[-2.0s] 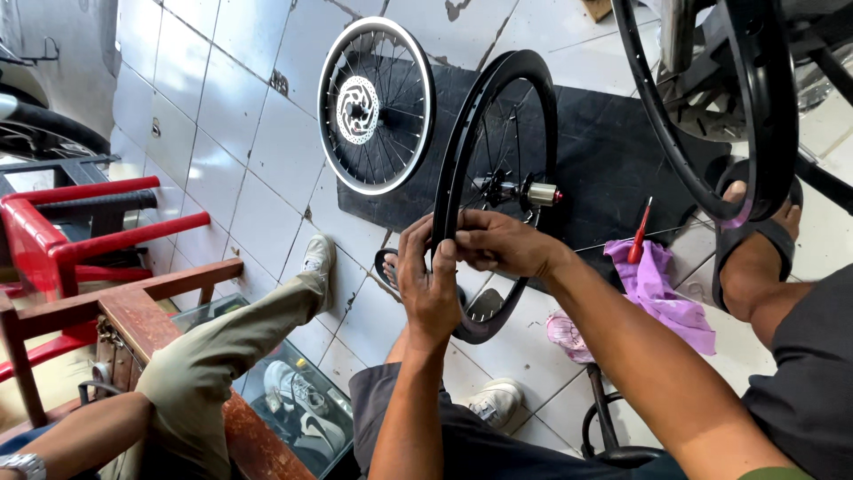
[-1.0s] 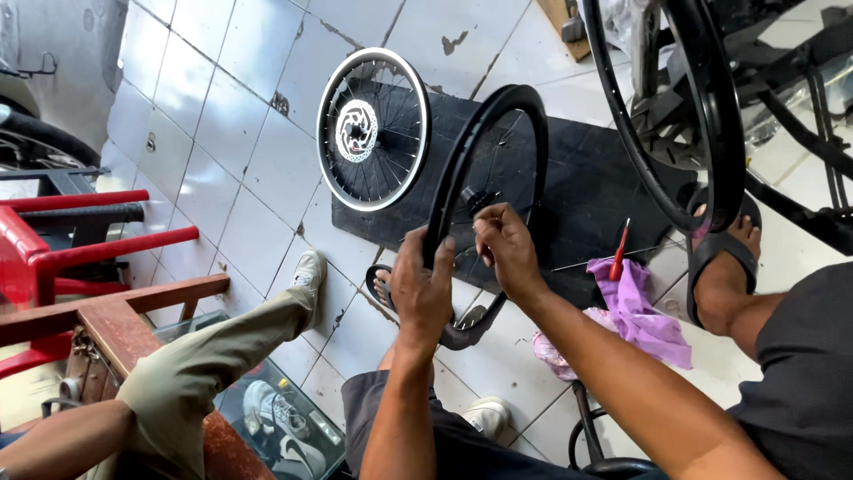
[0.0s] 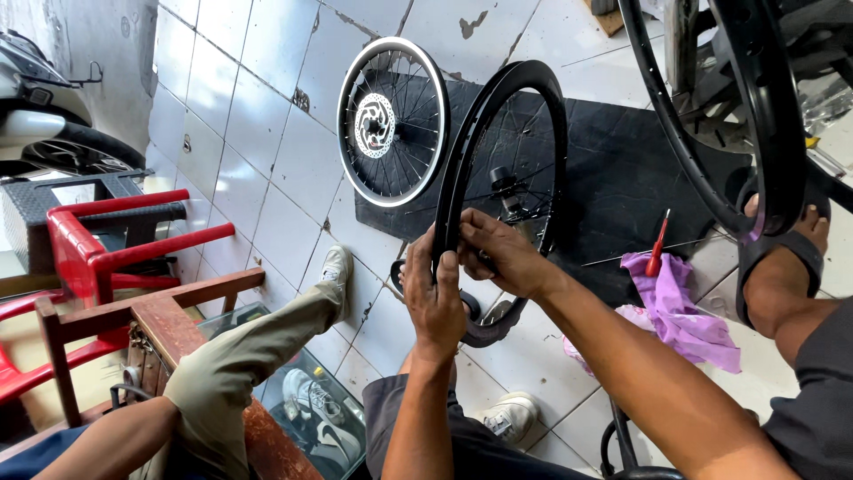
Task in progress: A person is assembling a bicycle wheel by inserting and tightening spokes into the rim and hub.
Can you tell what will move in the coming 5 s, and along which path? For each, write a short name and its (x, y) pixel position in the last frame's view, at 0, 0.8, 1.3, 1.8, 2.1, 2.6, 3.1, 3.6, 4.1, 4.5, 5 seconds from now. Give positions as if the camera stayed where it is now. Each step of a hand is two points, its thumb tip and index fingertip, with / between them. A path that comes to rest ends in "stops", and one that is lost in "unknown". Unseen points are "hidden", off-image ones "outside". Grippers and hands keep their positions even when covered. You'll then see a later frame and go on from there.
black wheel hub with spokes: (509, 196) (506, 197) (512, 189) (507, 196) (516, 188) (515, 190) (513, 190) (498, 190) (516, 190) (516, 188) (529, 186)
left hand: (447, 251)/(438, 221) (452, 252)/(442, 222) (447, 249)/(441, 224) (443, 253)/(444, 228) (451, 250)/(448, 223) (451, 252)/(446, 225) (455, 253)/(449, 226) (433, 250)/(431, 235) (453, 252)/(444, 250) (467, 255)/(456, 249) (471, 259)/(459, 245)
right hand: (460, 226)/(454, 230) (466, 231)/(458, 229) (465, 228)/(461, 229) (463, 234)/(459, 228) (464, 230)/(459, 233) (460, 222)/(455, 232) (460, 225)/(454, 236) (462, 286)/(447, 286) (472, 209)/(457, 201) (468, 205)/(456, 208) (479, 204)/(479, 210)

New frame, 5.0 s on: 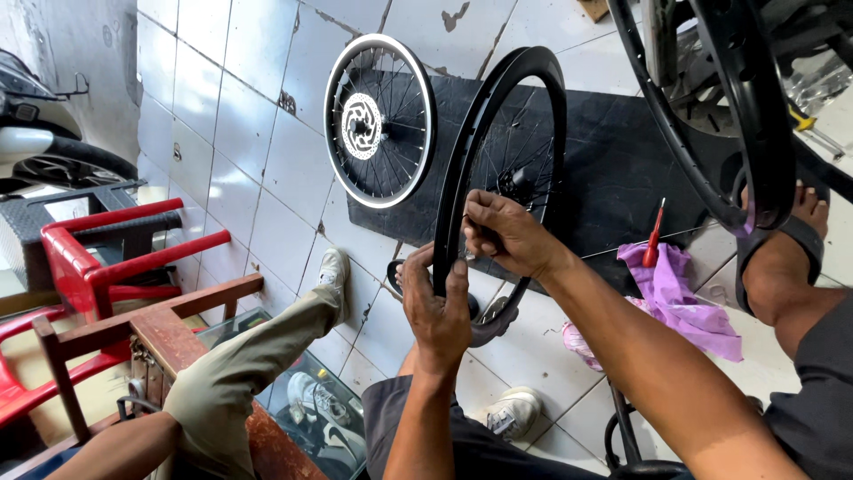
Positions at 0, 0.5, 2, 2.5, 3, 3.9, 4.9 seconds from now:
black wheel hub with spokes: (514, 185) (504, 190) (511, 178) (506, 184) (484, 190) (514, 187) (503, 199)
left hand: (459, 263)/(446, 250) (465, 260)/(453, 250) (479, 265)/(466, 253) (476, 269)/(461, 253) (446, 271)/(428, 236) (449, 240)/(447, 247) (443, 237)/(438, 256)
right hand: (466, 204)/(467, 210) (464, 204)/(458, 219) (493, 196)/(484, 208) (488, 200)/(485, 219) (473, 215)/(475, 224) (473, 208)/(465, 215) (470, 219)/(467, 225)

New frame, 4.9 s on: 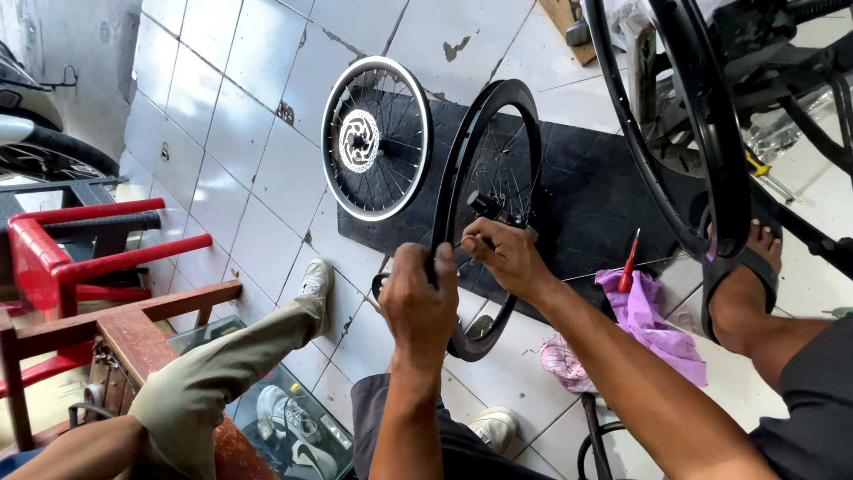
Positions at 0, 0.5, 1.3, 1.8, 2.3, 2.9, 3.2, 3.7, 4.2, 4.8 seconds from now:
black bicycle rim: (485, 219) (489, 225) (475, 230) (461, 247) (461, 271) (469, 262) (455, 265) (443, 258) (394, 244) (363, 245)
black wheel hub with spokes: (500, 216) (478, 231) (468, 232) (464, 242) (475, 268) (502, 272) (504, 257) (520, 254) (512, 204) (572, 230)
left hand: (442, 248)/(435, 265) (435, 254)/(432, 245) (444, 245)/(430, 273) (430, 250)/(429, 274) (419, 251)/(421, 275) (414, 244)/(427, 260) (411, 249)/(417, 265) (423, 240)/(415, 219) (394, 260)/(379, 236) (368, 270)/(349, 250)
right hand: (466, 234)/(461, 240) (467, 230)/(467, 243) (466, 237)/(466, 250) (464, 243)/(471, 259) (487, 237)/(488, 251) (520, 231)/(515, 240) (543, 226)/(533, 226) (563, 219)/(552, 211) (560, 163)/(548, 154) (613, 231)/(605, 198)

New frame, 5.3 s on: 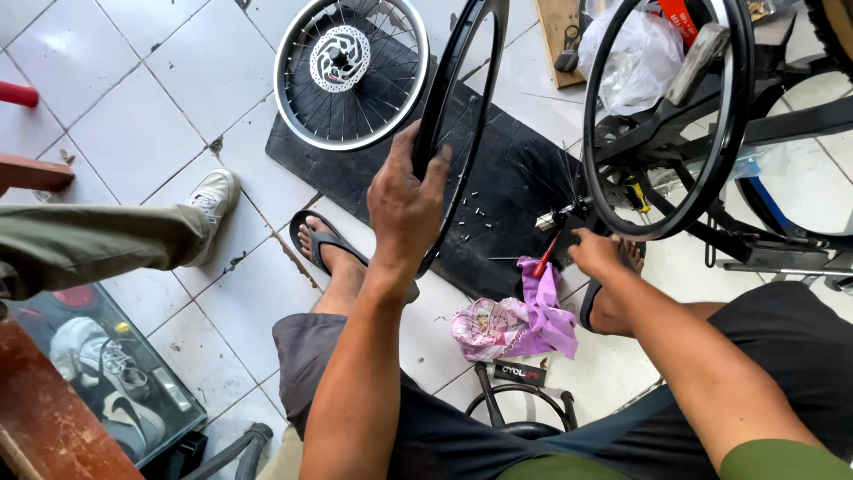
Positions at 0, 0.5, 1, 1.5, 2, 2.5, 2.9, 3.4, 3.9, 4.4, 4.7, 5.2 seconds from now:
black bicycle rim: (460, 120) (458, 129) (495, 139) (489, 154) (450, 158) (454, 156) (450, 153) (459, 149) (462, 145) (447, 151) (442, 144) (447, 151)
left hand: (438, 150)/(427, 124) (429, 151)/(419, 130) (429, 164)/(417, 149) (360, 134)/(385, 158) (344, 161)/(359, 168) (352, 181)/(337, 178) (371, 177)/(350, 172) (354, 183)/(343, 175) (353, 173)/(342, 168) (338, 168)/(327, 164) (325, 169)/(318, 162) (326, 167)/(317, 156)
right hand: (572, 247)/(571, 232) (566, 264)/(580, 246) (589, 124)/(628, 84) (580, 132)/(594, 117) (518, 141)/(537, 122) (548, 133)/(561, 119) (521, 132)/(532, 114) (559, 125)/(576, 107) (558, 123)/(592, 104) (547, 139)/(563, 131) (544, 127)/(565, 115) (544, 139)/(558, 121)

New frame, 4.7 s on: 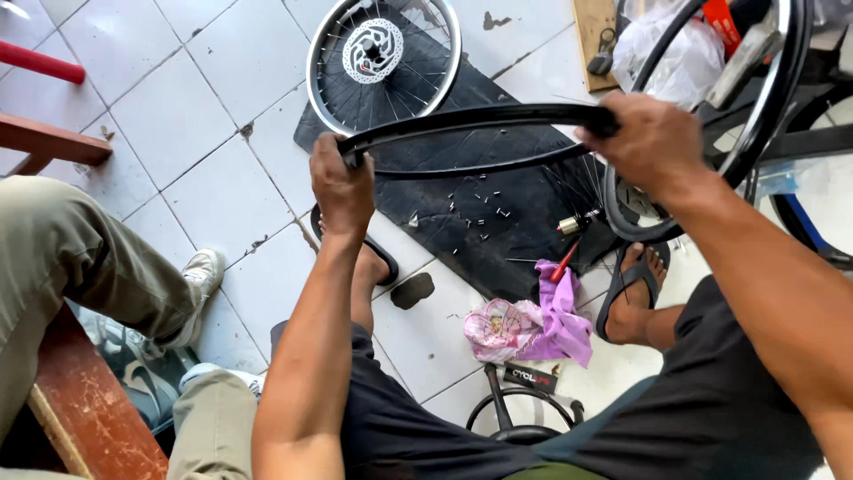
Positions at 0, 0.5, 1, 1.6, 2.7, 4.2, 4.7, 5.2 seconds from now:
black bicycle rim: (473, 140) (478, 147) (479, 142) (492, 147) (485, 163) (486, 156) (467, 153) (467, 158)
left hand: (356, 158)/(349, 151) (357, 156)/(349, 145) (358, 156)/(352, 142) (379, 155)/(382, 152) (375, 159)/(374, 145) (367, 149)/(358, 133) (340, 156)/(325, 146) (348, 164)/(334, 154)
right hand: (578, 129)/(600, 118) (578, 140)/(594, 124) (579, 133)/(607, 122) (581, 141)/(601, 128) (576, 185)/(603, 175) (581, 174)/(600, 152) (582, 159)/(596, 137) (573, 161)/(588, 138)

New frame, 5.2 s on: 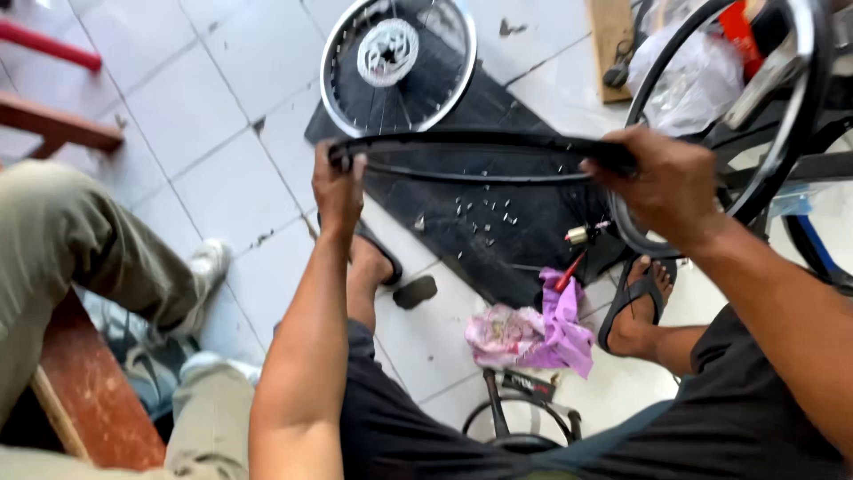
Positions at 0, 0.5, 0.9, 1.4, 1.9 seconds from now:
black bicycle rim: (480, 157) (503, 134) (501, 141) (502, 156) (492, 160)
left hand: (360, 158)/(346, 148) (381, 135)/(366, 131) (386, 147)/(369, 140) (395, 157)/(392, 148) (400, 147)/(392, 135)
right hand: (587, 165)/(603, 142) (624, 138)/(646, 123) (616, 131)/(634, 126) (588, 153)/(610, 148) (579, 156)/(601, 150)

